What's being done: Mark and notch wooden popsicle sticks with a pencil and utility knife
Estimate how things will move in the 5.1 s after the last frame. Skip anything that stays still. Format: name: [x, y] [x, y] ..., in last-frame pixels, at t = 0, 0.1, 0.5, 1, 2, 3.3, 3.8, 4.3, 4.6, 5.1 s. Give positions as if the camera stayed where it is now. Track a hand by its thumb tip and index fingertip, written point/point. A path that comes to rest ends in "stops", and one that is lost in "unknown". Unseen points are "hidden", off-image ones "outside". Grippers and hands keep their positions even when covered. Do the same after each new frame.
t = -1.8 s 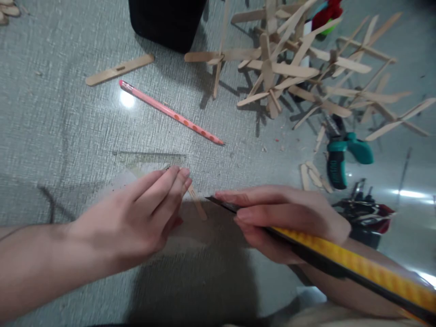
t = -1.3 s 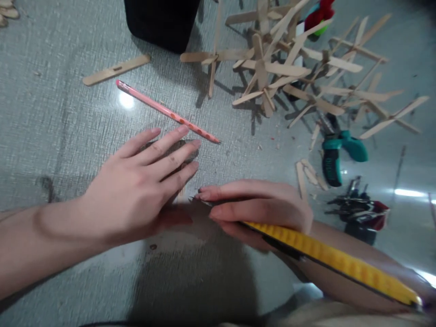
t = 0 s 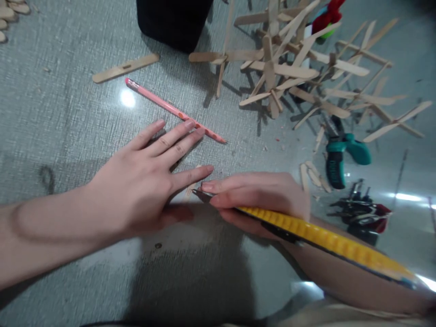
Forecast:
yellow and black utility knife: [303, 233] [305, 226] [300, 231] [305, 248] [307, 227] [301, 245] [285, 262] [299, 258] [299, 248] [295, 248]
left hand: [182, 209]/[208, 169] [182, 210]/[209, 169] [184, 205]/[208, 168] [189, 206]/[208, 171] [195, 199]/[202, 161] [180, 179]/[177, 192] [176, 208]/[172, 205] [174, 208]/[168, 209] stops
right hand: [215, 212]/[212, 214] [217, 209]/[213, 213] [214, 212]/[210, 212] [213, 214]/[206, 214] [222, 197]/[220, 196] [213, 211]/[207, 211] [211, 222]/[207, 209] [216, 213]/[207, 207] [213, 216]/[206, 218] [213, 216]/[206, 214]

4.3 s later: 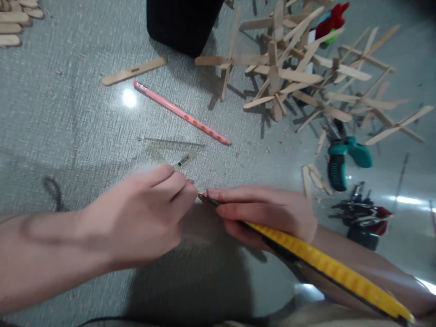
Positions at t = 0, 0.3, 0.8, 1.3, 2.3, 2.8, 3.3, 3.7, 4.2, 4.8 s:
yellow and black utility knife: [303, 257] [303, 247] [300, 247] [300, 246] [301, 244] [299, 244] [297, 244] [295, 245] [311, 257] [349, 241]
left hand: [179, 208]/[172, 208] [179, 210]/[174, 210] [178, 209]/[172, 210] [179, 206]/[172, 207] [181, 209]/[174, 211] [181, 205]/[174, 206] [185, 199]/[182, 199] [186, 202]/[179, 200] [185, 191]/[172, 203] [186, 197]/[182, 199]
right hand: [220, 213]/[212, 207] [218, 216]/[212, 218] [218, 215]/[212, 214] unknown

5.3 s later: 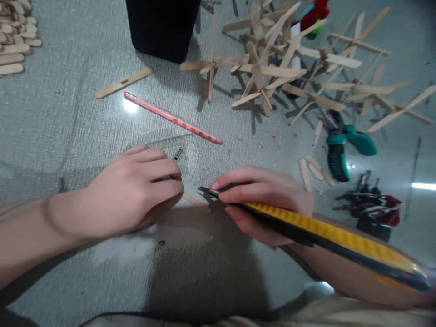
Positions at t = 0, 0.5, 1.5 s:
yellow and black utility knife: [310, 231] [311, 228] [300, 238]
right hand: [225, 204]/[219, 207] [227, 204]/[221, 199] [215, 208]/[211, 212]

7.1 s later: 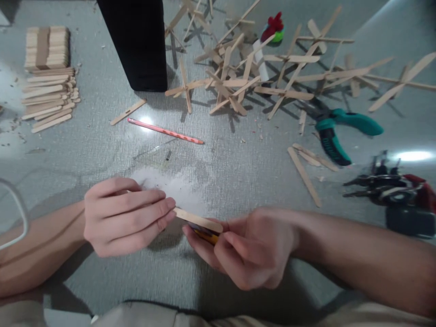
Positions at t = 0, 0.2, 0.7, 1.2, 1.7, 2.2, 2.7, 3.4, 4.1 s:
yellow and black utility knife: [208, 236] [208, 236] [203, 225] [202, 222] [204, 226] [201, 228] hidden hidden hidden
left hand: [161, 211]/[163, 225] [165, 205]/[161, 220] [176, 205]/[173, 215] [174, 204]/[174, 206] [176, 211]/[176, 203] [174, 211]/[174, 216] [184, 215]/[174, 221] [177, 215]/[178, 218] [180, 219]/[177, 217]
right hand: [202, 229]/[181, 259] [197, 246]/[186, 247] [201, 252]/[191, 235] [203, 251]/[189, 233] [199, 246]/[190, 236] [201, 213]/[189, 231] [191, 226]/[217, 258] [200, 217]/[220, 218] [201, 227]/[211, 219]

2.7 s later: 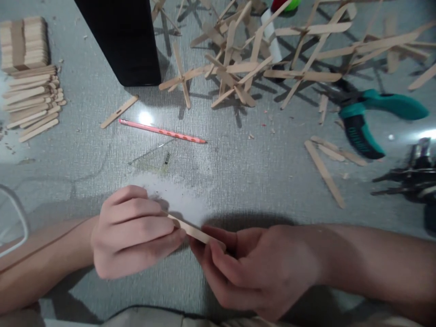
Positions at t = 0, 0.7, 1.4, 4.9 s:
wooden popsicle stick: [186, 228] [186, 224] [186, 229] [188, 239]
right hand: [194, 245]/[228, 292] [204, 237]/[228, 239] [206, 249]/[217, 237] [225, 301]/[207, 279]

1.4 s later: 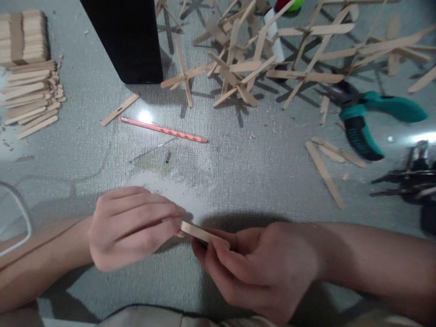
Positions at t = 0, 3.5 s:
wooden popsicle stick: [187, 228] [189, 238]
right hand: [208, 248]/[219, 236] [225, 300]/[207, 278]

